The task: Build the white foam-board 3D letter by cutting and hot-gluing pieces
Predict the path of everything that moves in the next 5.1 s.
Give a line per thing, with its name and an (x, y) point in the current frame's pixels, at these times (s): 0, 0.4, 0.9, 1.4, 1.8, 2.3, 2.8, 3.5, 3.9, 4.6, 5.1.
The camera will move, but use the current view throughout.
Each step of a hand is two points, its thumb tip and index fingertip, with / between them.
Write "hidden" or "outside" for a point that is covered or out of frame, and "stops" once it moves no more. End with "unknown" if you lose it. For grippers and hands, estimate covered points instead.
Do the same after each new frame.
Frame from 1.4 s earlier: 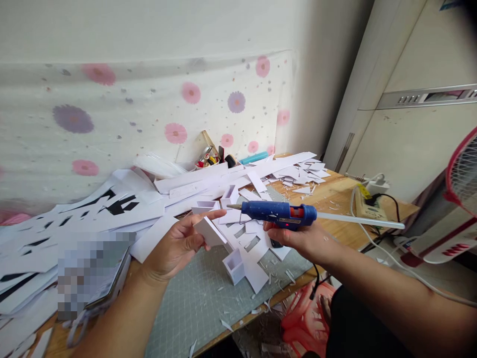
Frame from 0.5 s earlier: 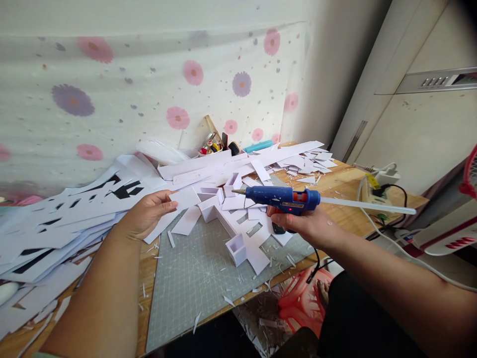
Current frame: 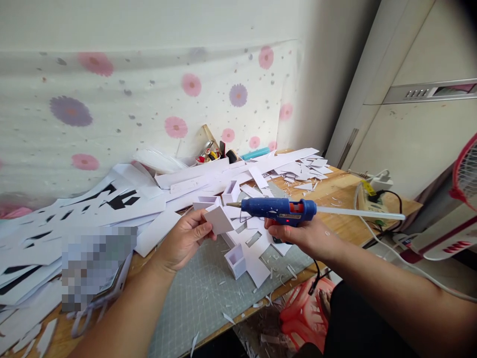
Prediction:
blue hot glue gun: (278, 209) (277, 211) (277, 214) (276, 219) (277, 224) (277, 229) (285, 209) (282, 219) (298, 195) (306, 206) (305, 208)
small white foam-board piece: (219, 220) (220, 225) (219, 226) (213, 223) (209, 220) (207, 217) (215, 233) (216, 230) (244, 239) (257, 261) (258, 268)
left hand: (212, 223)/(217, 221) (215, 227)/(218, 229) (213, 226)/(217, 230) (208, 224)/(212, 225) (204, 221)/(209, 223) (202, 218)/(205, 220) (211, 233)/(212, 231) (214, 229)/(214, 229) (231, 236)/(233, 235) (251, 254)/(261, 256) (252, 257)/(259, 263)
right hand: (267, 230)/(271, 230) (267, 234)/(275, 236) (270, 238)/(278, 238) (271, 242)/(279, 242) (272, 248)/(278, 245) (277, 252)/(275, 240) (280, 234)/(278, 230) (279, 246)/(275, 240) (287, 220)/(286, 217) (297, 230)/(295, 227) (298, 232)/(296, 229)

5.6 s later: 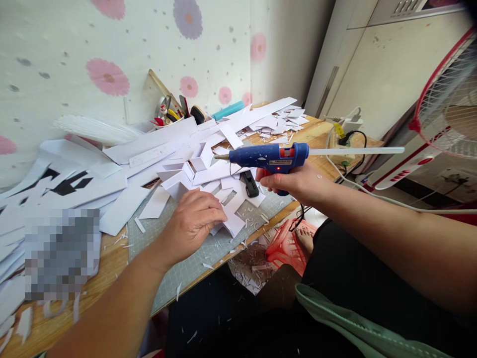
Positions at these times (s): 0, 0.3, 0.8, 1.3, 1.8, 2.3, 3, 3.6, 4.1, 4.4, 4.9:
blue hot glue gun: (268, 156) (268, 156) (266, 157) (266, 158) (253, 189) (247, 195) (251, 189) (254, 183) (258, 176) stops
left hand: (218, 217)/(227, 223) (218, 218)/(227, 224) (215, 218)/(227, 225) (214, 218)/(226, 221) (210, 234)/(229, 229) (210, 235)/(229, 229) (208, 236)/(228, 233) (204, 226)/(222, 224) (220, 224)/(229, 226) (221, 224)/(230, 226) (186, 201)/(192, 192)
right hand: (261, 183)/(260, 180) (260, 183)/(260, 180) (260, 184)/(260, 180) (260, 186)/(259, 181) (265, 205)/(260, 202) (265, 205)/(265, 200) unknown

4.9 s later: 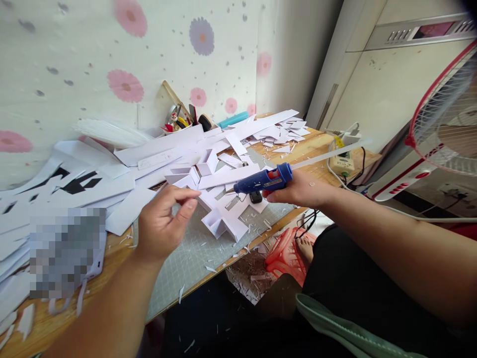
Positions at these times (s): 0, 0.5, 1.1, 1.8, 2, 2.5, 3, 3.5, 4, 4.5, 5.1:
blue hot glue gun: (263, 180) (299, 132) (281, 149) stops
small white foam-board piece: (230, 231) (230, 231) (230, 231) (229, 227) (230, 229) (229, 231) (228, 231) (226, 233) (225, 233) (221, 235) (217, 232)
left hand: (196, 202)/(203, 194) (181, 188)/(182, 187) (179, 186)/(181, 185) (210, 233)/(204, 218) (214, 237)/(209, 223) (216, 236)/(210, 229) (216, 235)/(212, 228) (214, 235)/(212, 228) (214, 236)/(210, 228) (214, 235)/(208, 230) (218, 240)/(202, 230)
right hand: (270, 201)/(268, 195) (290, 145)/(291, 146) (282, 160)/(288, 159) (231, 241)/(229, 220) (232, 242)/(226, 227) (236, 238)/(225, 234) (236, 238)/(225, 231) (231, 229)/(227, 226) (230, 227)/(224, 227) (229, 229)/(225, 230) (253, 194)/(249, 196)

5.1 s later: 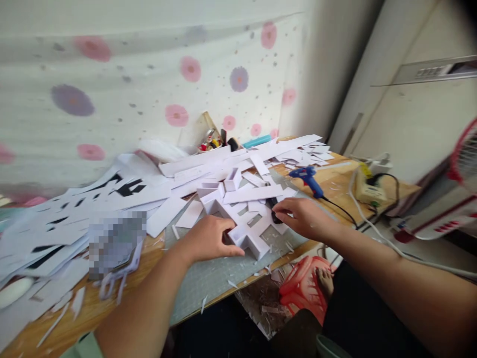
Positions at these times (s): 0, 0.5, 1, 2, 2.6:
long white foam-board strip: (253, 194) (250, 193) (254, 190) (210, 171) (214, 168)
black utility knife: (272, 205) (272, 205) (272, 205) (272, 205) (272, 185)
left hand: (244, 255)/(228, 243) (227, 238)/(223, 235) (208, 231)/(209, 225) (189, 187)/(185, 191) (191, 189)/(188, 194)
right hand: (278, 214)/(273, 215) (265, 200)/(262, 191) (272, 201)/(265, 183) (266, 196)/(266, 180) (282, 196)/(278, 190)

